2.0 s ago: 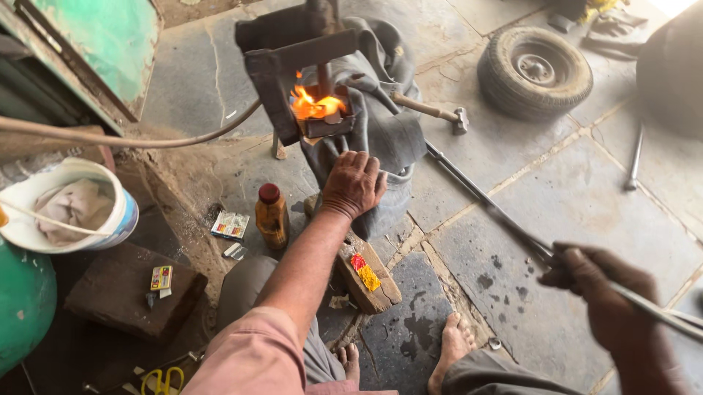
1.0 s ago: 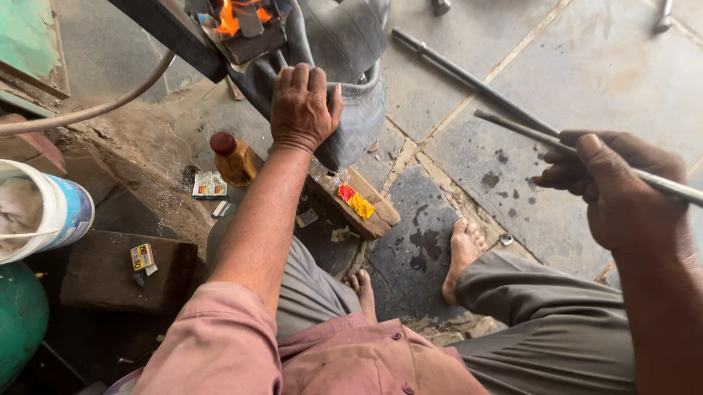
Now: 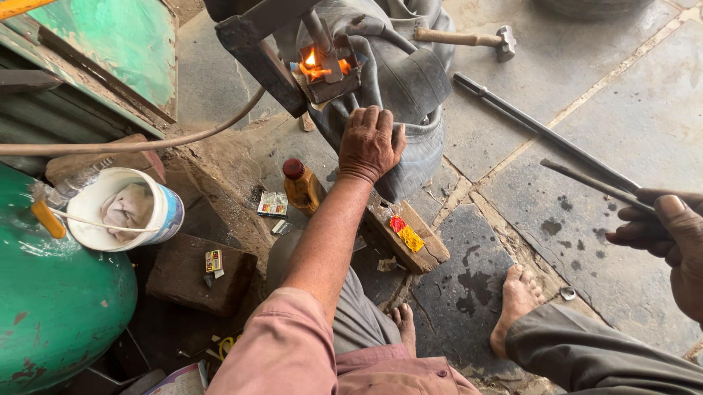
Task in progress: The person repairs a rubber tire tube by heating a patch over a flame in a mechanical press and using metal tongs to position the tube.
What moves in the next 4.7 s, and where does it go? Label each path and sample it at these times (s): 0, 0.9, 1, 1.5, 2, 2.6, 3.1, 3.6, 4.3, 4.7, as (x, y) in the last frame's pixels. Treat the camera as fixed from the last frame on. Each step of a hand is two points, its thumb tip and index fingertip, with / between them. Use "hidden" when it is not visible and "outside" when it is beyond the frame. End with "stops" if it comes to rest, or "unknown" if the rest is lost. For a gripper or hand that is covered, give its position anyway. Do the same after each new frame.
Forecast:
metal tongs with looped handle: (654, 210) (648, 211) (648, 212) (644, 214) (644, 215) (641, 214) (633, 215) stops
right hand: (666, 203)/(642, 199) (658, 203)/(637, 198) (657, 203)/(637, 199) (654, 205)/(636, 201) (651, 206)/(633, 201) (647, 205)/(629, 202) (640, 206)/(622, 205) stops

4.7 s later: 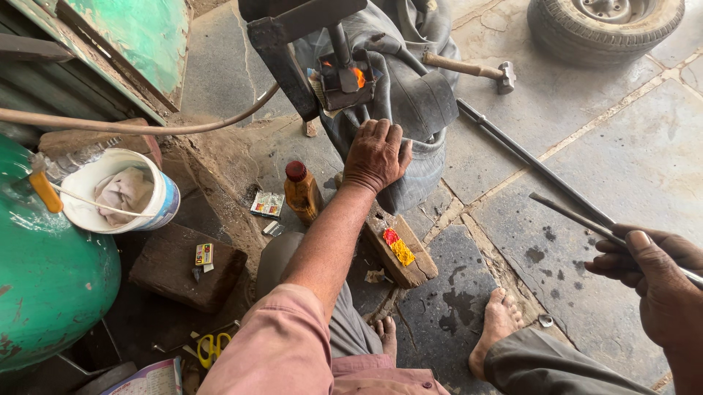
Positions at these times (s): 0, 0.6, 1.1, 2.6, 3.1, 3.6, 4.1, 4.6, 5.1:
metal tongs with looped handle: (632, 246) (648, 257) (555, 164) (423, 31) (420, 60) (417, 72) (392, 85) (385, 61) (386, 53)
right hand: (637, 237)/(617, 234) (631, 237)/(615, 231) (526, 146)/(516, 133) (392, 52)/(395, 63) (390, 52)/(390, 70) (394, 60)/(390, 74) (358, 71)/(357, 87) (351, 58)/(350, 72) (355, 49)/(354, 66)

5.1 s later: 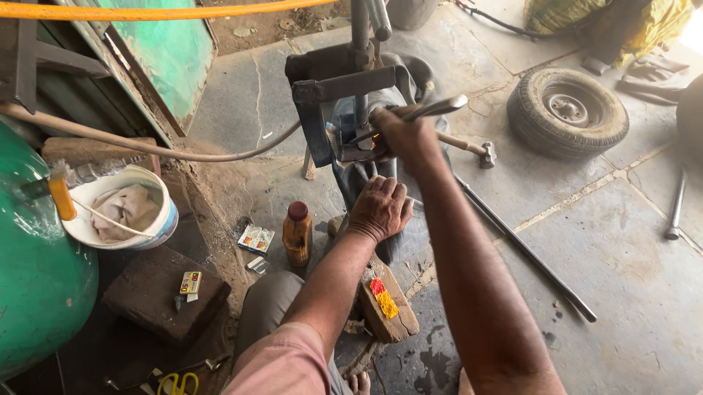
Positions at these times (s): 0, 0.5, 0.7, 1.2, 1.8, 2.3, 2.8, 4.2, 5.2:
metal tongs with looped handle: (404, 120) (426, 138) (470, 167) (615, 324) (622, 350) (602, 355) (589, 347) (598, 353) (598, 353)
right hand: (378, 112)/(374, 125) (399, 123)/(391, 131) (446, 144)/(435, 144) (575, 292)/(574, 280) (586, 315)/(589, 306) (566, 320)/(572, 308) (557, 319)/(560, 305) (565, 323)/(567, 307) (565, 324)/(567, 307)

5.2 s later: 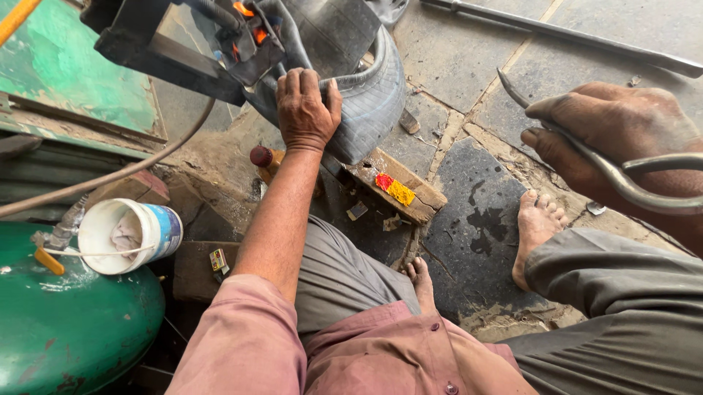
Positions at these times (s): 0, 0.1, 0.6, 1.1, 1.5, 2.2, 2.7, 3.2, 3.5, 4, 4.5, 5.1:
metal tongs with looped handle: (593, 156) (590, 155) (588, 154) (590, 149) (588, 151) (587, 153) (584, 152) (540, 127) (514, 110) (300, 29) outside (308, 63)
left hand: (333, 82)/(316, 80) (332, 80)/(316, 79) (332, 80)/(315, 79) (332, 81)/(315, 80) (330, 81)/(314, 79) (331, 85)/(314, 83) (332, 87)/(316, 85) (334, 93)/(319, 95) (337, 99)/(324, 97) (345, 95)/(329, 93) (347, 93)/(330, 90) (350, 91)/(333, 86)
right hand: (530, 143)/(538, 116) (530, 142)/(538, 118) (526, 139)/(534, 118) (528, 141)/(537, 118) (526, 142)/(536, 119) (518, 145)/(534, 122) (517, 145)/(528, 128) (501, 128)/(511, 112) (466, 107)/(469, 92) (272, 33)/(275, 31) (248, 8)/(259, 18) (280, 63)/(279, 55)

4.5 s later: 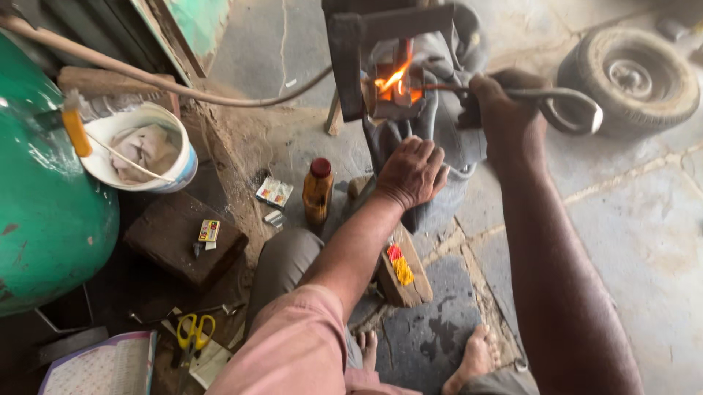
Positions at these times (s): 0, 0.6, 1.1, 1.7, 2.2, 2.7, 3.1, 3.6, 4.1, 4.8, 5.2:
metal tongs with looped handle: (505, 93) (450, 135) (480, 119) (519, 92) (523, 91) (425, 120) (459, 63) (473, 67) (452, 93) (448, 95) (448, 73)
right hand: (476, 79)/(469, 89) (429, 117)/(431, 110) (452, 105)/(449, 106) (490, 69)/(479, 79) (495, 67)/(484, 75) (397, 101)/(394, 102) (420, 68)/(418, 79) (433, 59)/(428, 73) (420, 70)/(417, 85) (414, 94)/(411, 92) (418, 74)/(416, 83)

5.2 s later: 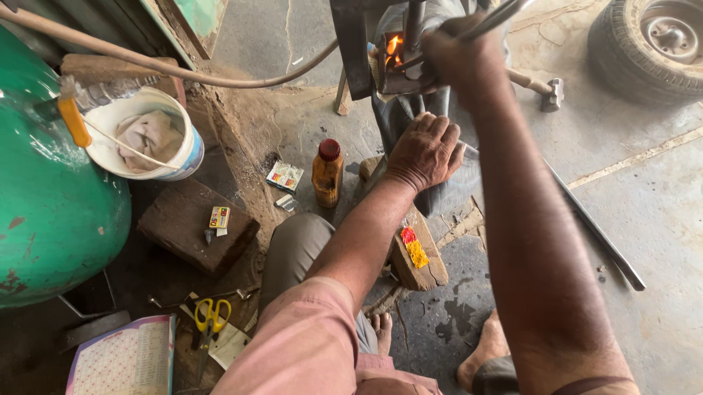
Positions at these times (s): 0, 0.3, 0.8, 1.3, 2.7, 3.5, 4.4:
metal tongs with looped handle: (464, 37) (444, 65) (490, 28) (489, 48) (493, 46) (513, 51) (440, 65)
right hand: (430, 39)/(427, 49) (416, 52)/(414, 57) (444, 20)/(440, 29) (448, 29)/(441, 39) (462, 34)/(458, 49) (494, 21)/(485, 38) (409, 54)/(409, 59)

